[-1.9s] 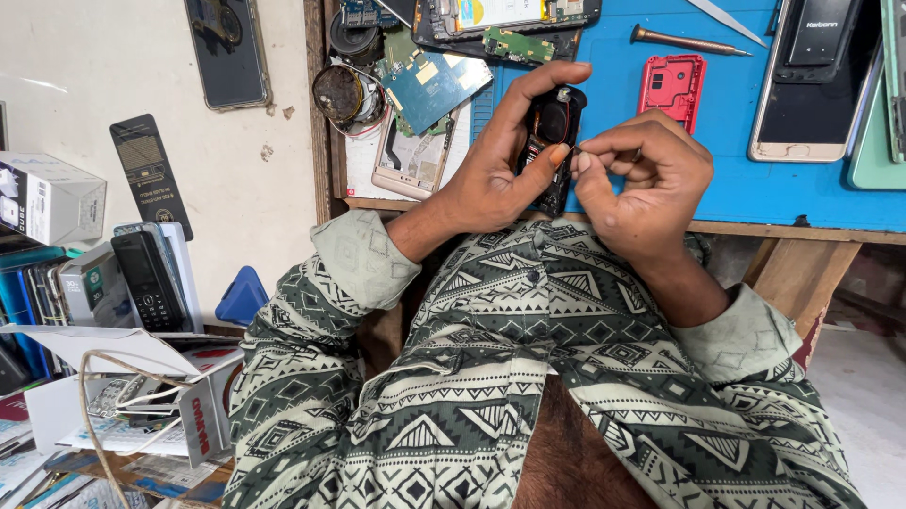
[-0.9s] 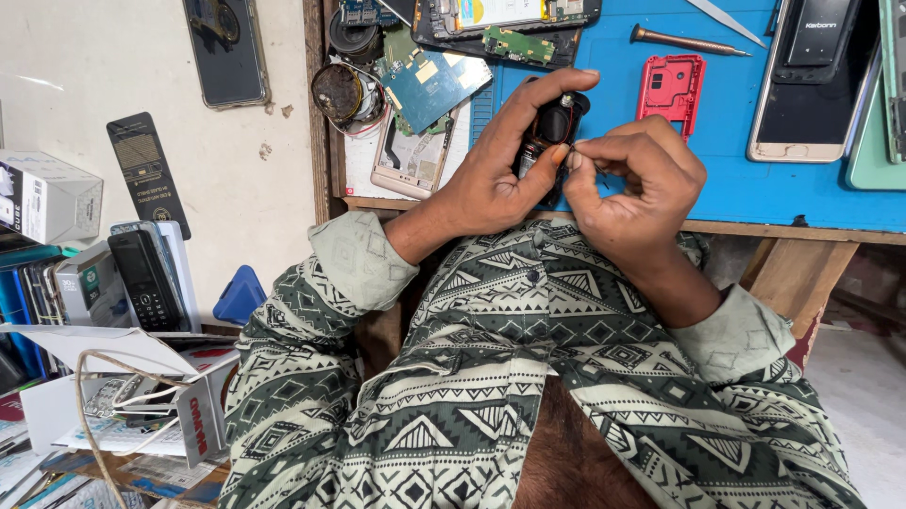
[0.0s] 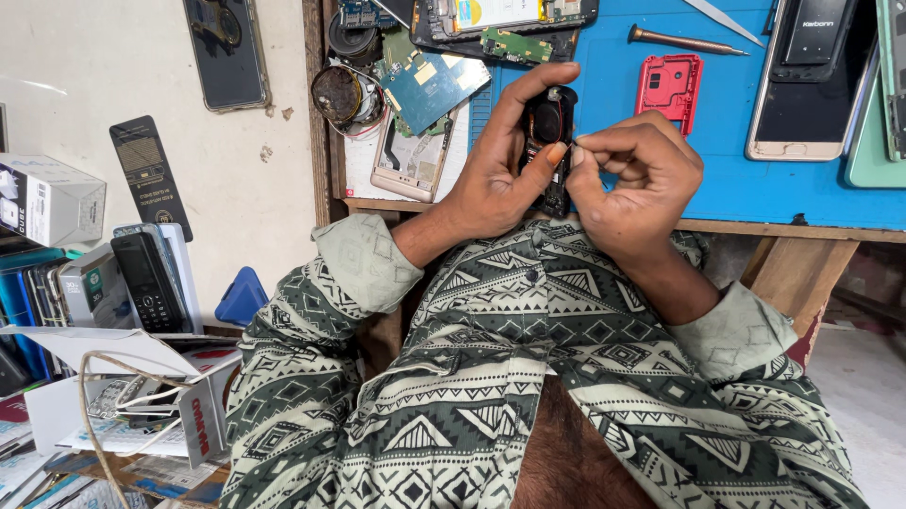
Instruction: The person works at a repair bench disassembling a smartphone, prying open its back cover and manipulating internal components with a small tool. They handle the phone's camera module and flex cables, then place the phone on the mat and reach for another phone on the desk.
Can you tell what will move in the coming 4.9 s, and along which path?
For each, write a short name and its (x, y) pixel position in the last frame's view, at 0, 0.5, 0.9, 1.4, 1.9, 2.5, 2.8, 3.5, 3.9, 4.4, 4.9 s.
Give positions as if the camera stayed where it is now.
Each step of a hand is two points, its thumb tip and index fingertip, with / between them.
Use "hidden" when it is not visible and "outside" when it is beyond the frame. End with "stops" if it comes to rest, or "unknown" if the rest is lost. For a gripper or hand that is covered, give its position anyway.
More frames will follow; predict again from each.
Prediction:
small opened black phone: (548, 150) (549, 151) (548, 151) (548, 148) (541, 138) (547, 127) (550, 126) (553, 129) (554, 131) (557, 136) (558, 137)
small thin metal blade: (573, 144) (571, 148) (572, 147) (576, 143) (591, 114) (580, 125) (579, 130) (581, 129) (584, 124) stops
left hand: (560, 153)/(556, 78) (559, 153)/(558, 79) (562, 154)/(559, 83) (560, 150)/(554, 72) (551, 131)/(535, 43) (559, 136)/(547, 49) (565, 138)/(558, 73) (569, 135)/(557, 61) (573, 129)/(554, 44) stops
right hand: (583, 148)/(588, 141) (580, 151)/(585, 144) (581, 150)/(586, 143) (587, 148)/(592, 141) (592, 125)/(599, 114) (584, 132)/(591, 111) (572, 138)/(585, 114) (581, 136)/(593, 120) (589, 128)/(595, 118) (597, 123)/(599, 108) (596, 122)/(600, 109)

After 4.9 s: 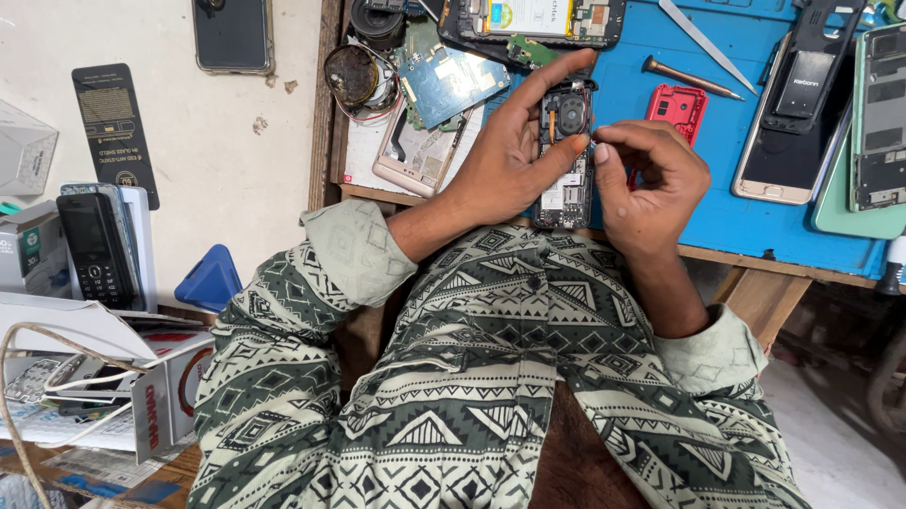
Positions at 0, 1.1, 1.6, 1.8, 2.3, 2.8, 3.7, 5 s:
small thin metal blade: (593, 140) (601, 152) (602, 154) (602, 156) (602, 156) (606, 153) hidden hidden
left hand: (585, 146)/(580, 60) (592, 158)/(596, 69) (595, 161)/(608, 94) (589, 167)/(607, 132) (587, 164)/(604, 135) (593, 165)/(605, 99) (596, 167)/(605, 149) (588, 160)/(588, 150)
right hand: (601, 143)/(607, 132) (603, 155)/(616, 145) (603, 160)/(612, 154) (604, 160)/(612, 151) (609, 163)/(613, 150) (613, 161)/(615, 144) (608, 157)/(616, 148) (602, 149)/(605, 146)

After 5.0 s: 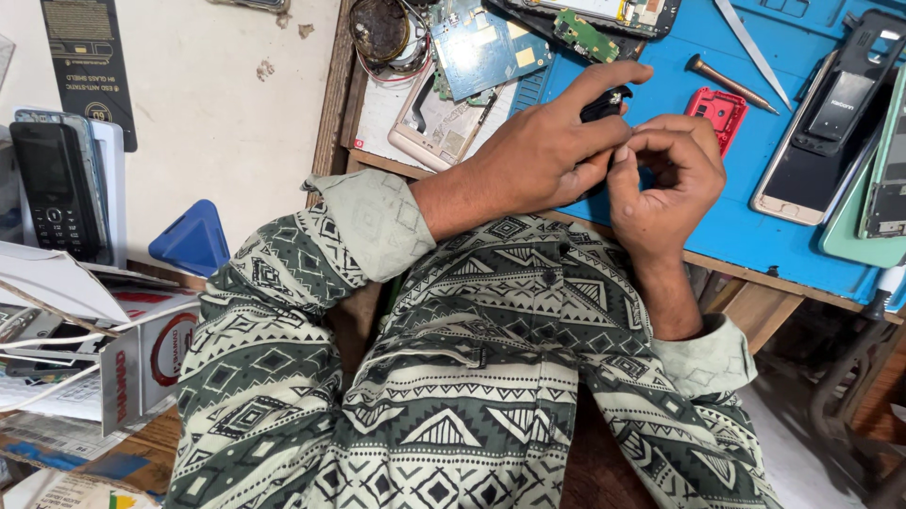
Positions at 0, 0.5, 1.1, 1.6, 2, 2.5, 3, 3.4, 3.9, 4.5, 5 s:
small opened black phone: (592, 141) (593, 147) (591, 148) (592, 151) (590, 152) (587, 154) (589, 152) (594, 152) (571, 134) (534, 122) (526, 115)
small thin metal blade: hidden hidden hidden hidden hidden hidden (630, 149) (631, 145) (618, 133) (612, 127) (607, 126)
left hand: (613, 155)/(616, 145) (617, 166)/(620, 143) (611, 163)/(619, 142) (611, 160)/(619, 144) (613, 164)/(619, 146) (610, 168)/(615, 150) (613, 151)/(610, 138) (614, 128)/(617, 114) (594, 104)/(603, 92) (553, 94)/(552, 86) (549, 83)/(551, 76)
right hand: (625, 146)/(630, 143) (624, 153)/(629, 150) (628, 152)/(634, 152) (625, 154)/(631, 149) (618, 158)/(629, 152) (620, 162)/(628, 157) (644, 145)/(648, 145) (645, 147)/(648, 144) (633, 146)/(633, 148) (616, 142)/(619, 145) (608, 142)/(610, 144)

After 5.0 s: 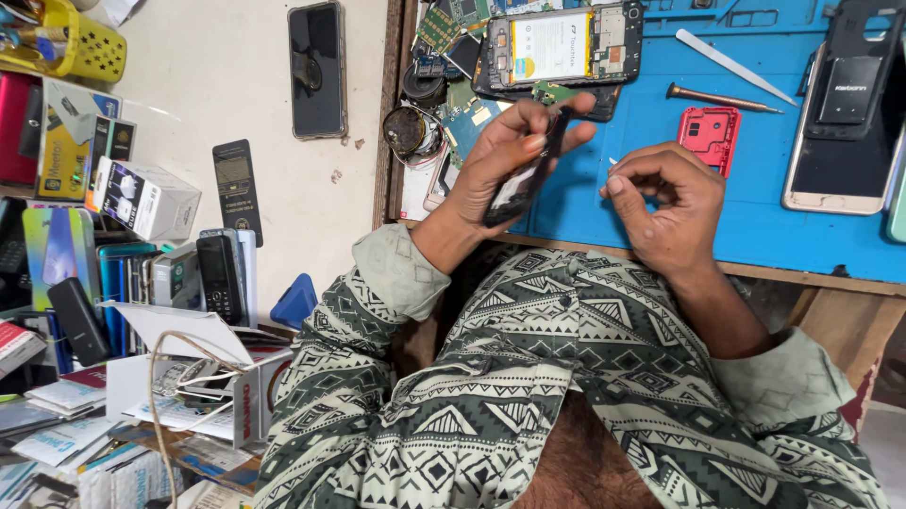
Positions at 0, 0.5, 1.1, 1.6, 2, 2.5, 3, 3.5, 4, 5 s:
small opened black phone: (527, 170) (596, 146) (620, 145) (628, 156) (640, 164) (643, 168) (640, 171) (580, 82) (581, 102) (594, 185)
small thin metal blade: (613, 163) hidden hidden hidden hidden hidden hidden (638, 157) stops
left hand: (539, 141)/(542, 135) (586, 148)/(572, 68) (599, 157)/(594, 79) (611, 169)/(611, 102) (619, 183)/(618, 133) (620, 194)/(614, 148) (618, 201)/(609, 150) (567, 104)/(550, 72) (573, 128)/(563, 91) (573, 212)/(585, 154)
right hand: (615, 176)/(619, 177) (633, 171)/(665, 117) (671, 164)/(699, 131) (689, 168)/(706, 137) (715, 159)/(719, 132) (718, 165)/(732, 139) (717, 167)/(732, 140) (682, 163)/(696, 142) (647, 185)/(638, 169) (695, 159)/(709, 155)

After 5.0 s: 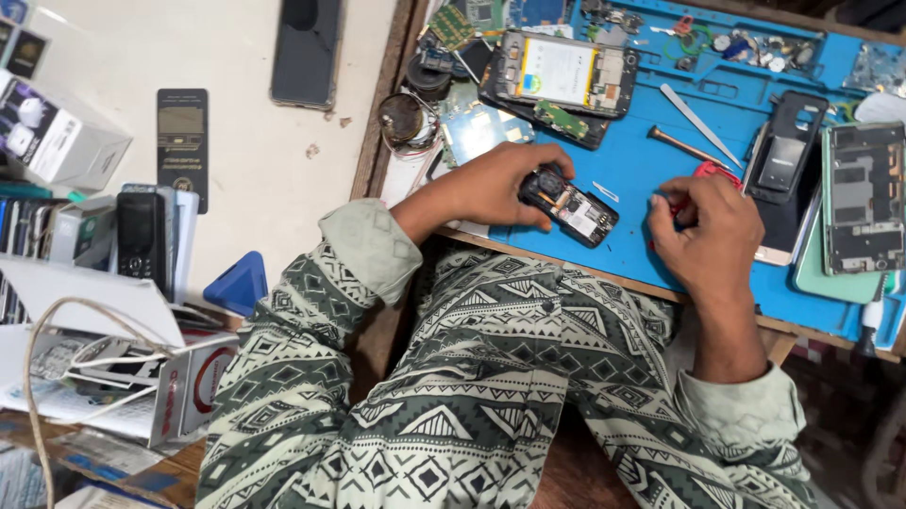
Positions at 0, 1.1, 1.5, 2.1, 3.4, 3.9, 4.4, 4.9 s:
small opened black phone: (569, 206) (572, 212) (568, 208) (589, 198) stops
left hand: (545, 229)/(565, 176) (536, 225)/(560, 177) (536, 221)/(553, 175) (558, 217)/(572, 167) (354, 0)/outside (356, 26)/outside (353, 45)/outside (332, 50)/(290, 23)
right hand: (656, 200)/(668, 198) (630, 188)/(624, 172) (628, 188)/(626, 174) (646, 173)/(654, 162) (639, 196)/(650, 186) (639, 197)/(650, 188) (641, 201)/(649, 190) (648, 198)/(658, 188)

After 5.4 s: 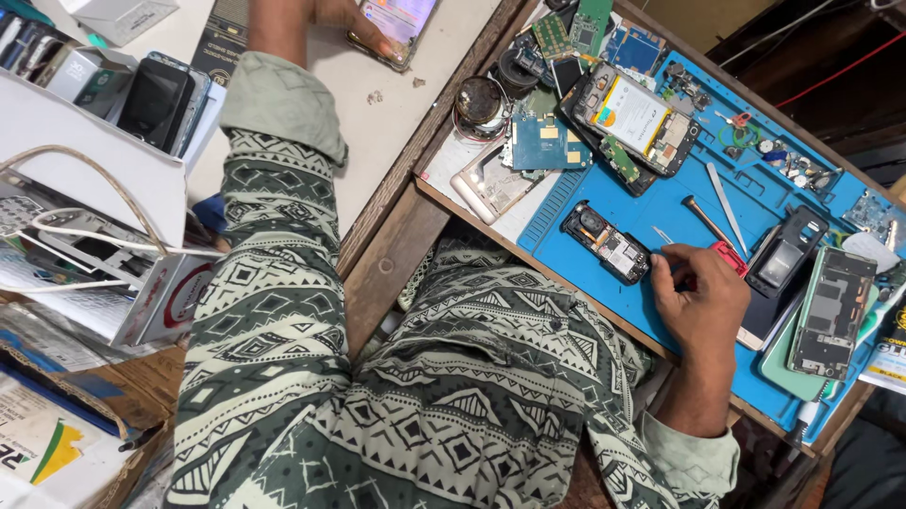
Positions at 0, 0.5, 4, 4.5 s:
smartphone in a clear case: (401, 11) (401, 8) outside outside

